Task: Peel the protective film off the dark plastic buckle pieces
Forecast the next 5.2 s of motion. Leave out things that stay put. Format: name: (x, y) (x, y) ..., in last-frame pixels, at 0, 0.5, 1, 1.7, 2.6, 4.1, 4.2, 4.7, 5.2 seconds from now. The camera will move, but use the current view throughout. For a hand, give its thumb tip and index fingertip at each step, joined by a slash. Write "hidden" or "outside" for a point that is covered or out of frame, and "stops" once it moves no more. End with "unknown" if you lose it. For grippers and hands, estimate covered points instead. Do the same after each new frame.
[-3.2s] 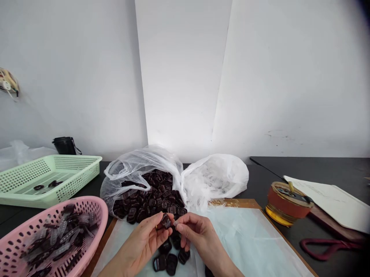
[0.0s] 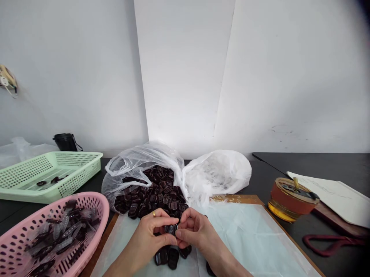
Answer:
dark plastic buckle: (171, 229) (171, 228) (170, 232) (174, 230) (179, 225) (181, 232) stops
left hand: (178, 240)/(182, 223) (174, 236)/(182, 220) (171, 234)/(185, 222) (170, 234)/(182, 224) (183, 234)/(187, 218) (184, 240)/(185, 226) (184, 240)/(185, 226) (186, 241)/(186, 227) (186, 243)/(186, 227)
right hand: (174, 232)/(182, 223) (178, 226)/(177, 229) (178, 228)/(177, 235) (181, 230)/(180, 233) (182, 219)/(185, 221) (183, 232)/(185, 223) (183, 232)/(185, 224) (185, 234)/(186, 224) (187, 235)/(186, 224)

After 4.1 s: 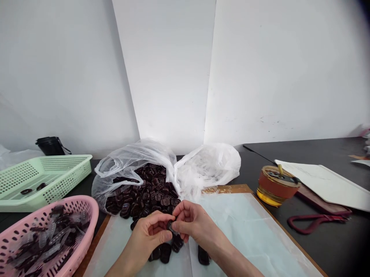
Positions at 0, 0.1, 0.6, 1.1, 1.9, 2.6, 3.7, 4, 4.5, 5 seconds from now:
dark plastic buckle: (171, 226) (172, 226) (172, 227) (172, 227) (170, 224) (168, 221) (170, 218) (160, 204) hidden hidden
translucent plastic strip: (174, 230) (174, 230) (174, 231) (174, 230) (172, 227) hidden (163, 216) (162, 203) hidden hidden
translucent plastic strip: hidden hidden hidden hidden hidden hidden hidden hidden (187, 208) (180, 213)
left hand: (174, 234)/(176, 220) (174, 234)/(176, 220) (176, 235)/(176, 221) (176, 236)/(176, 221) (175, 232)/(174, 218) (169, 218)/(169, 216) (159, 209)/(162, 212) (149, 203)/(149, 205) (127, 192)/(129, 197) (167, 216)/(167, 221)
right hand: (173, 226)/(175, 217) (173, 226)/(175, 218) (175, 227)/(177, 218) (177, 228)/(177, 218) (172, 224)/(176, 213) (170, 225)/(171, 215) (171, 226)/(172, 219) (178, 209)/(178, 204) (195, 205)/(197, 211) (182, 200)/(182, 206)

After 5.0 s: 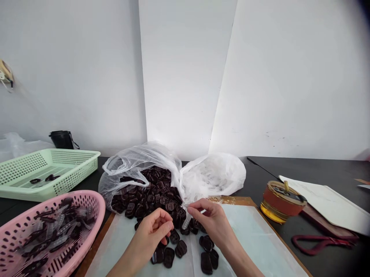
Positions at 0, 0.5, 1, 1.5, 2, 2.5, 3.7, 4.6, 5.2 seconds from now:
dark plastic buckle: (157, 256) (157, 256) (157, 256) (157, 256) (160, 257) (157, 259) (169, 222) stops
translucent plastic strip: (187, 219) (180, 221) (181, 223) (183, 227) (179, 234) (181, 238) (172, 220) (175, 220) (176, 219)
left hand: (175, 220)/(173, 225) (179, 223)/(176, 230) (177, 227)/(177, 233) (170, 256)/(171, 247) (157, 272)/(166, 257) (154, 272)/(163, 260) (172, 226)/(168, 219) (175, 230)/(166, 228) (174, 228)/(167, 228)
right hand: (189, 206)/(188, 212) (181, 210)/(180, 214) (182, 214)/(184, 212) (183, 215)/(186, 214) (178, 223)/(180, 220) (173, 234)/(178, 233) (176, 223)/(177, 224) (179, 220)/(179, 223) (182, 218)/(178, 222)

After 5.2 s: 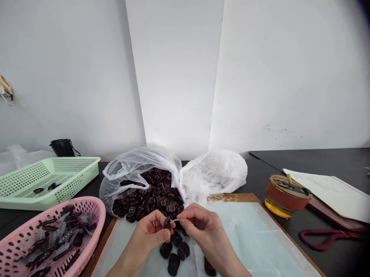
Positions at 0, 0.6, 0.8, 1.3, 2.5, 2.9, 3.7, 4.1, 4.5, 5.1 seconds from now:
dark plastic buckle: (168, 224) (171, 223) (169, 223) (168, 222) (170, 229) (169, 231) (170, 230) (168, 228) (169, 232) (172, 234)
translucent plastic strip: (175, 221) (175, 223) (175, 223) (175, 225) (177, 229) (176, 230) (176, 228) (175, 227) hidden hidden
left hand: (173, 230)/(167, 230) (173, 230)/(166, 230) (173, 226)/(168, 221) (173, 229)/(170, 217) (178, 238)/(175, 225) (177, 240)/(175, 226) (177, 238)/(177, 227) (173, 234)/(174, 224) (169, 236)/(175, 228) (166, 236)/(178, 230)
right hand: (181, 219)/(177, 223) (182, 225)/(174, 228) (182, 225)/(174, 228) (175, 224)/(176, 224) (176, 226)/(184, 225) (177, 228)/(185, 227) (175, 224)/(178, 224) (176, 225)/(177, 226) (179, 233)/(173, 238) (181, 232)/(176, 240)

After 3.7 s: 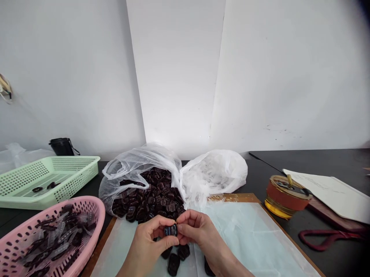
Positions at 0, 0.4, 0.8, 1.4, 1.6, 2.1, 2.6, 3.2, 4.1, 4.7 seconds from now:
dark plastic buckle: (170, 230) (168, 228) (169, 232) (172, 234) (171, 233) (171, 231) (170, 229) (168, 232) (169, 231) (168, 217)
translucent plastic strip: (176, 229) (175, 227) hidden hidden hidden hidden hidden (167, 230) (167, 230) (172, 232)
left hand: (177, 238)/(177, 227) (173, 234)/(174, 225) (169, 236)/(175, 228) (166, 236)/(177, 230) (165, 234)/(177, 228) (164, 230)/(177, 225) (166, 231)/(178, 224) (175, 239)/(183, 229) (181, 238)/(183, 240) (168, 218)/(171, 210)
right hand: (175, 224)/(178, 224) (176, 225)/(177, 226) (179, 233)/(173, 238) (181, 232)/(176, 241) (180, 231)/(174, 238) (180, 229)/(175, 237) (180, 231)/(176, 236) (174, 227)/(165, 221) (171, 228)/(168, 230) (178, 215)/(177, 224)

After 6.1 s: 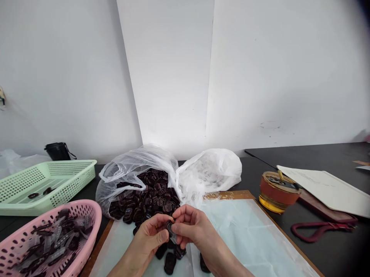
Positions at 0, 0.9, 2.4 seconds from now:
translucent plastic strip: (173, 235) (174, 235) (169, 226)
left hand: (171, 230)/(172, 221) (174, 230)/(174, 219) (169, 222)/(168, 218)

